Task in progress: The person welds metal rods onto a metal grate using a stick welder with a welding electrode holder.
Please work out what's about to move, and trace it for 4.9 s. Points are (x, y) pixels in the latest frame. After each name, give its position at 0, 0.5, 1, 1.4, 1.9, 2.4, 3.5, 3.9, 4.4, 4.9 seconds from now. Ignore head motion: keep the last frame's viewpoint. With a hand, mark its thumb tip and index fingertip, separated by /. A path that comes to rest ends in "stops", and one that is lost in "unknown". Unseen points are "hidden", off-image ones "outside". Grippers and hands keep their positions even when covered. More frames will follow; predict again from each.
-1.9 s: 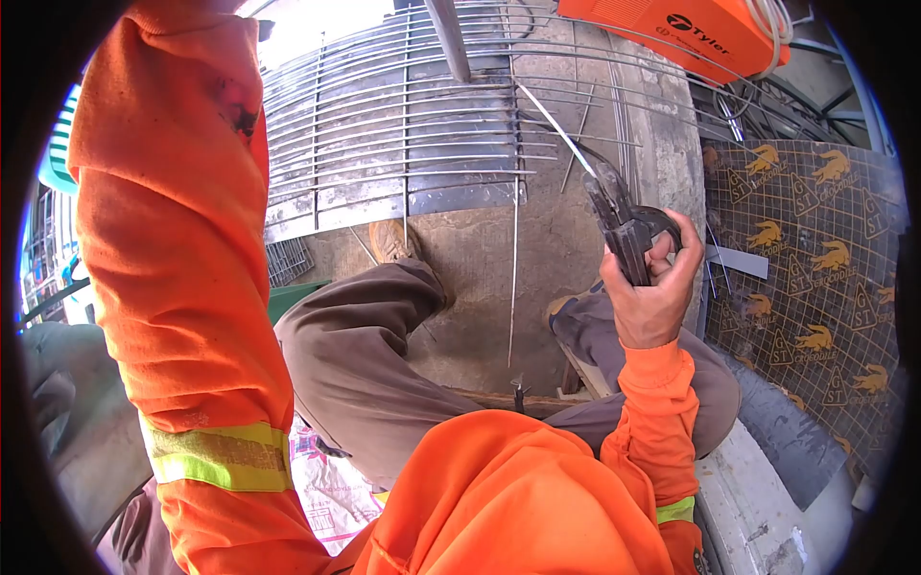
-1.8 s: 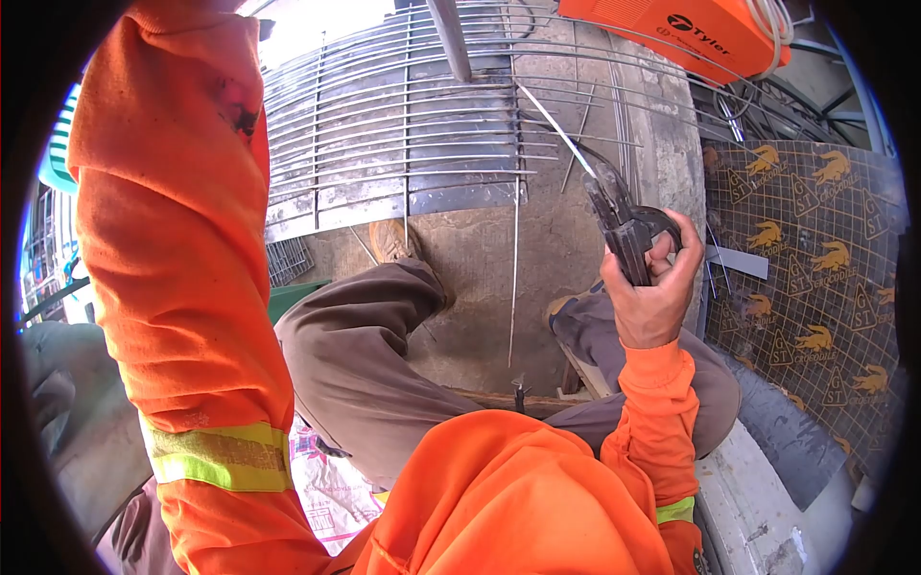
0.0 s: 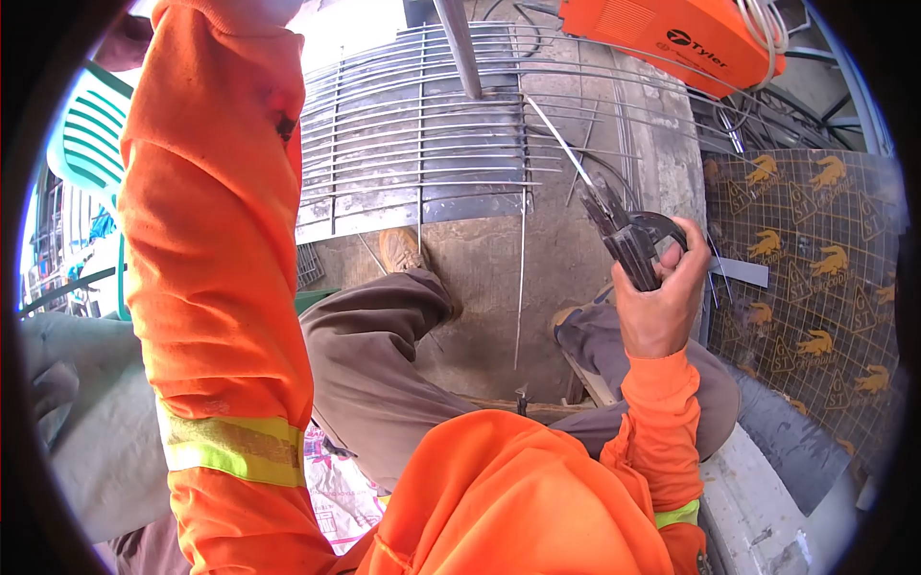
black welding electrode holder with electrode: hidden (628, 243) (658, 220) (656, 212) (671, 113) (687, 119) (668, 175) (667, 169) (664, 162) (660, 161)
long gray metal bar: hidden (458, 36) (451, 30) (447, 21) (447, 15) (443, 23) (452, 26) stops

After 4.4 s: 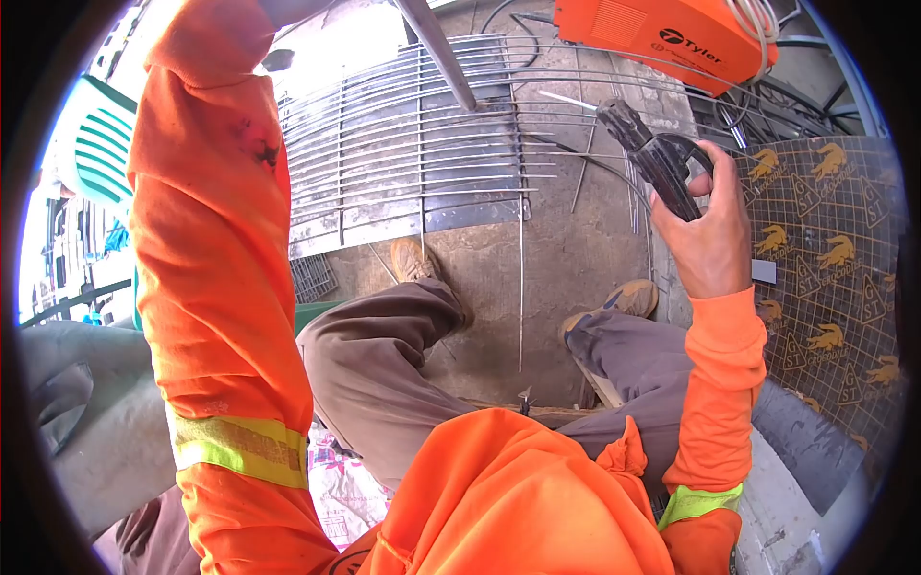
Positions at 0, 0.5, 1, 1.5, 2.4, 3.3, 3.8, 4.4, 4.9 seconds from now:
black welding electrode holder with electrode: (653, 160) (650, 159) (650, 159) (650, 159) (644, 158) (731, 269) (626, 258) (627, 259) (634, 262)
right hand: (663, 196)/(697, 144) (660, 196)/(692, 144) (659, 196)/(691, 144) (657, 197)/(690, 145) (651, 196)/(686, 144) (696, 290)/(723, 245) (614, 288)/(639, 277) (616, 295)/(628, 286) (617, 294)/(633, 279)

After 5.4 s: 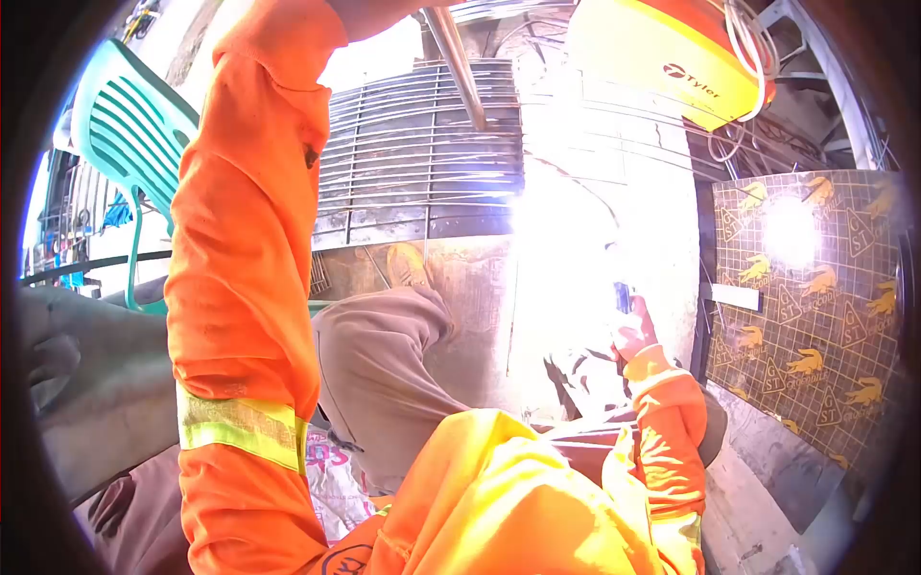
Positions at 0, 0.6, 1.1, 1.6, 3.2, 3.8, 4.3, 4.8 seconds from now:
black welding electrode holder with electrode: (623, 302) (690, 327) (665, 254) hidden (617, 252) (603, 256) stops
long gray metal bar: (453, 55) (445, 60) (458, 73) hidden (456, 75) stops
right hand: (603, 310)/(615, 303) (662, 332)/(672, 327) (651, 279)/(706, 237) unknown

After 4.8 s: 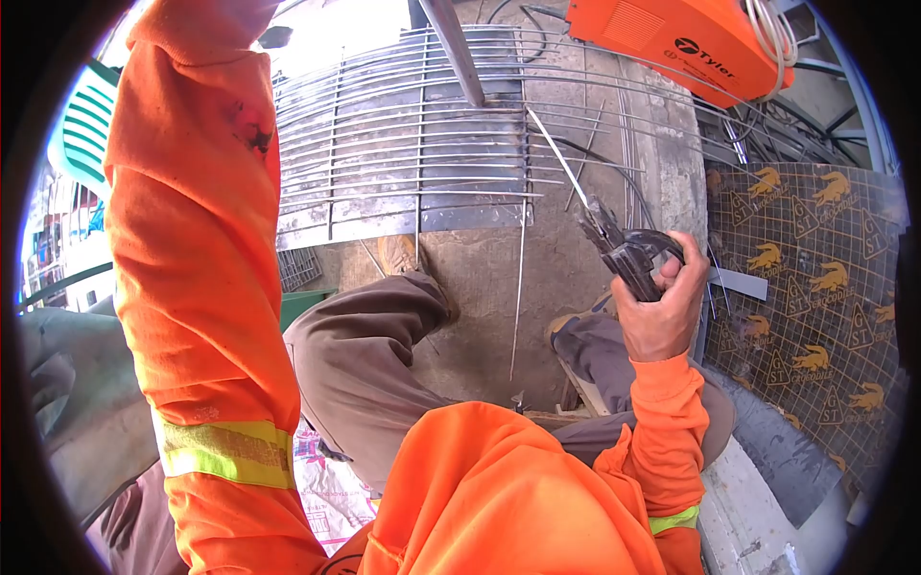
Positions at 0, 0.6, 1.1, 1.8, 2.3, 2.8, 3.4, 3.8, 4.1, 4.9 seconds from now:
black welding electrode holder with electrode: (623, 251) (623, 250) (629, 251) (704, 303) (628, 259) (629, 265) (747, 344) (649, 254) (639, 248) (623, 244)
long gray metal bar: (453, 40) (451, 41) (453, 41) (459, 42) (464, 20) (453, 17) (450, 33) stops

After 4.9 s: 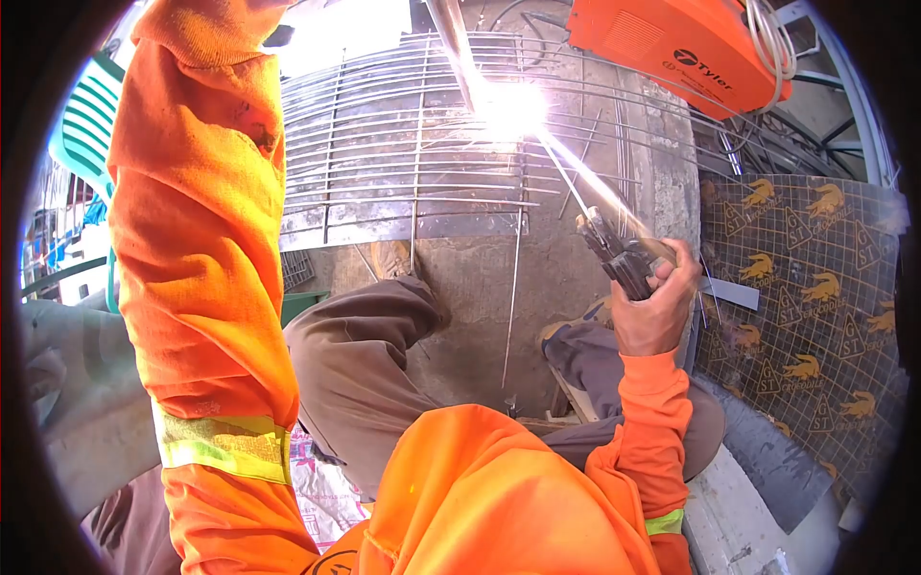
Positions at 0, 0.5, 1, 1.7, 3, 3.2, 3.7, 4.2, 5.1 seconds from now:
black welding electrode holder with electrode: (617, 254) (623, 262) (617, 255) (623, 257) (655, 244) (671, 244) (669, 242) (671, 240) (681, 240)
long gray metal bar: (456, 43) (458, 46) (459, 47) (460, 44) (445, 31) (416, 31) (361, 35) (392, 31) (467, 3)
left hand: outside outside outside outside outside outside outside outside (494, 28)/outside
right hand: (616, 267)/(667, 237) (615, 272)/(669, 241) (614, 271)/(667, 237) (614, 268)/(666, 236) (633, 267)/(683, 237) (647, 265)/(697, 241) (644, 265)/(690, 243) (648, 260)/(693, 240) (662, 267)/(707, 245)

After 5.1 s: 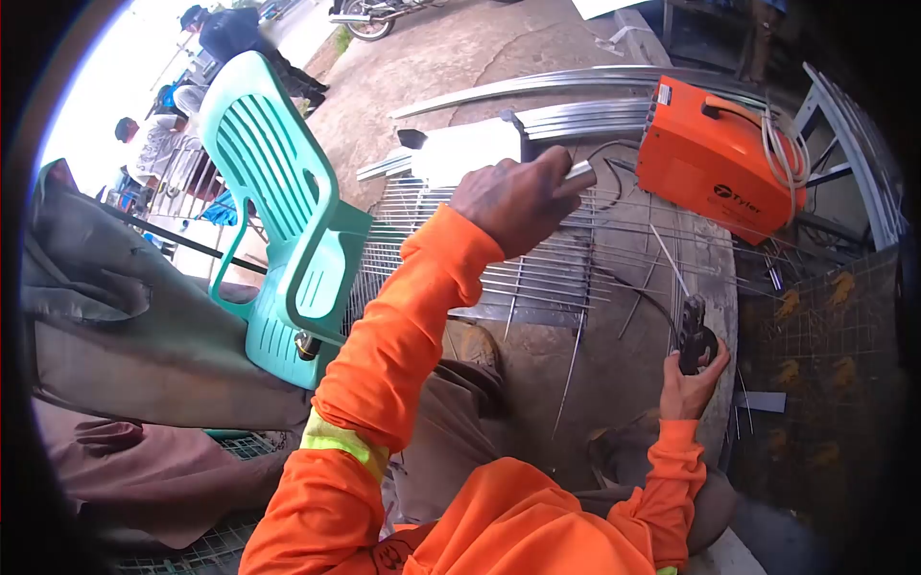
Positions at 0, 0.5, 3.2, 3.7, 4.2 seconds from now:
long gray metal bar: (561, 184) (543, 182) hidden hidden (552, 203)
left hand: (572, 199)/(555, 179) (560, 157)/(539, 140) unknown

